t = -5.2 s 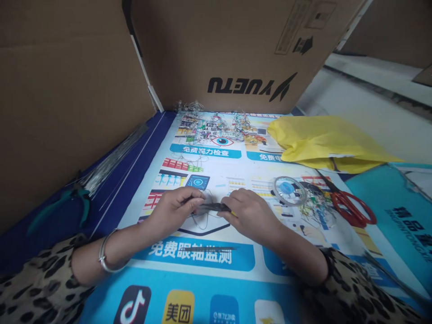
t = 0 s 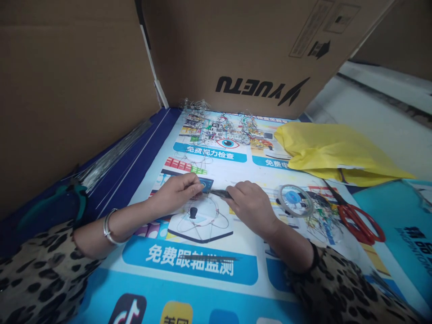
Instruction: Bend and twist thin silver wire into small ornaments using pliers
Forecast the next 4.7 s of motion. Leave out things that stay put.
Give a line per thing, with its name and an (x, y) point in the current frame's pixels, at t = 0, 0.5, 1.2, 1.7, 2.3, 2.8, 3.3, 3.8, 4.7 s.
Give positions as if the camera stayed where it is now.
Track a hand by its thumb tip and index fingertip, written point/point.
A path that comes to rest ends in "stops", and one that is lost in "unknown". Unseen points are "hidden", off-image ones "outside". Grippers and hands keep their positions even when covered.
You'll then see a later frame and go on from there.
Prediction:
left hand: (203, 185)/(198, 194) (204, 190)/(199, 191) (202, 189)/(199, 194) (202, 191)/(200, 194) (202, 192)/(200, 197) (203, 191)/(200, 195) (207, 192)/(200, 193) (208, 196)/(208, 198) (209, 198)/(208, 202)

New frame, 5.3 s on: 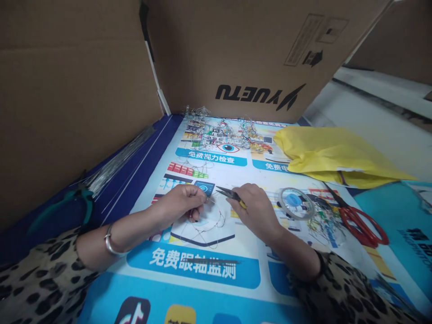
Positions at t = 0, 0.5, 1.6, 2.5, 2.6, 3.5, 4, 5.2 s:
yellow-handled needle-nose pliers: (236, 197) (234, 202) (231, 204) (231, 205) (231, 206) stops
thin silver wire ornament: (207, 218) (206, 218) (206, 222) (207, 223) (207, 223) (205, 226) stops
left hand: (210, 198)/(205, 204) (209, 196)/(204, 204) (210, 205)/(207, 210) stops
right hand: (229, 199)/(231, 195) (231, 205)/(230, 201) (233, 203)/(230, 197) (231, 207)/(230, 202) (230, 209)/(230, 206) (235, 206)/(231, 200) (234, 207)/(231, 199) (235, 206)/(233, 205)

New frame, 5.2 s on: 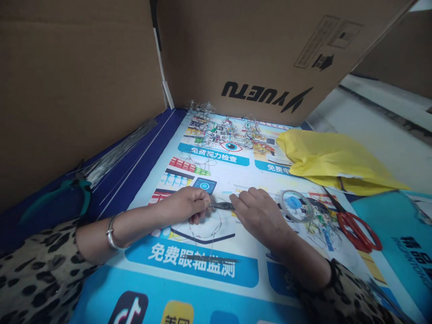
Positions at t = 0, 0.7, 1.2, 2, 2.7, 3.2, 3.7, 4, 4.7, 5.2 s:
right hand: (237, 205)/(234, 204) (230, 214)/(234, 213) (233, 213)/(233, 208) (236, 209)/(236, 212) (233, 216)/(237, 216) (232, 218)/(236, 218) (238, 212)/(238, 215) (236, 212)/(237, 215) (232, 215)/(236, 215) (231, 214)/(236, 216)

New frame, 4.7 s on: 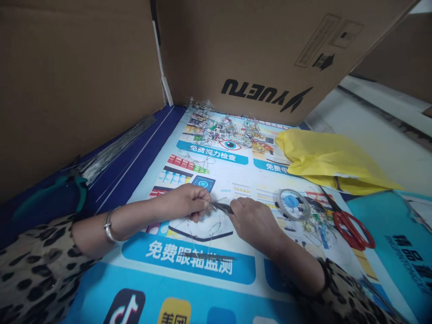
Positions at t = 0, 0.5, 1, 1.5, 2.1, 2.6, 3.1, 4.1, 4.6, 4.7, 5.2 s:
yellow-handled needle-nose pliers: (232, 211) (233, 210) (232, 211) (232, 210) (231, 210) (231, 211) (247, 206) (244, 214) (242, 213) (242, 210) (248, 211)
thin silver wire ornament: (206, 223) (206, 222) (205, 223) (204, 223) (203, 223) (204, 223) (204, 218) (205, 215) (205, 211) (205, 210) (209, 210)
left hand: (212, 205)/(208, 210) (211, 206)/(207, 207) (211, 206)/(208, 208) (212, 209)/(208, 210) (210, 210)/(206, 211) (210, 209)/(206, 210) (210, 207)/(204, 207) (210, 195)/(204, 201) (209, 194)/(204, 201) (207, 191)/(202, 199) (210, 191)/(206, 199)
right hand: (230, 213)/(234, 214) (229, 213)/(234, 214) (229, 213)/(234, 215) (231, 213)/(235, 213) (233, 211)/(234, 214) (229, 213)/(234, 214) (246, 208)/(251, 208) (240, 216)/(244, 217) (237, 216)/(238, 215) (236, 212)/(240, 215) (246, 213)/(250, 217)

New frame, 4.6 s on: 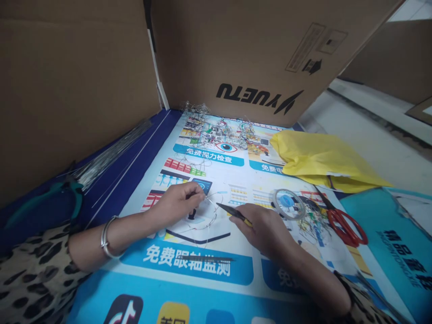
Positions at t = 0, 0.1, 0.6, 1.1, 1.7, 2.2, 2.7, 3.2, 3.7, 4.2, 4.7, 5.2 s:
yellow-handled needle-nose pliers: (239, 214) (239, 211) (244, 212) (226, 209) (227, 210) (227, 211) (231, 211) (225, 220) (221, 213) (230, 226) stops
thin silver wire ornament: (202, 213) (202, 212) (206, 212) (193, 215) (196, 216) (197, 221) (199, 220) (199, 220) (199, 222) stops
left hand: (205, 196)/(200, 203) (204, 193)/(199, 201) (206, 193)/(202, 201) (189, 194)/(188, 201) (186, 199)/(181, 206) (196, 203)/(201, 195) (201, 199)/(201, 205) (199, 199)/(200, 207) (201, 201)/(201, 207) (198, 202)/(200, 207) (199, 206)/(199, 212) (198, 206)/(198, 212)
right hand: (234, 218)/(235, 216) (233, 214)/(236, 216) (242, 214)/(246, 218) (225, 212)/(229, 212) (229, 211)/(231, 215) (230, 212)/(232, 215) (229, 214)/(234, 214) (230, 221)/(231, 225) (229, 213)/(228, 218) (238, 228)/(238, 233) (237, 227)/(239, 234) (237, 228)/(241, 235)

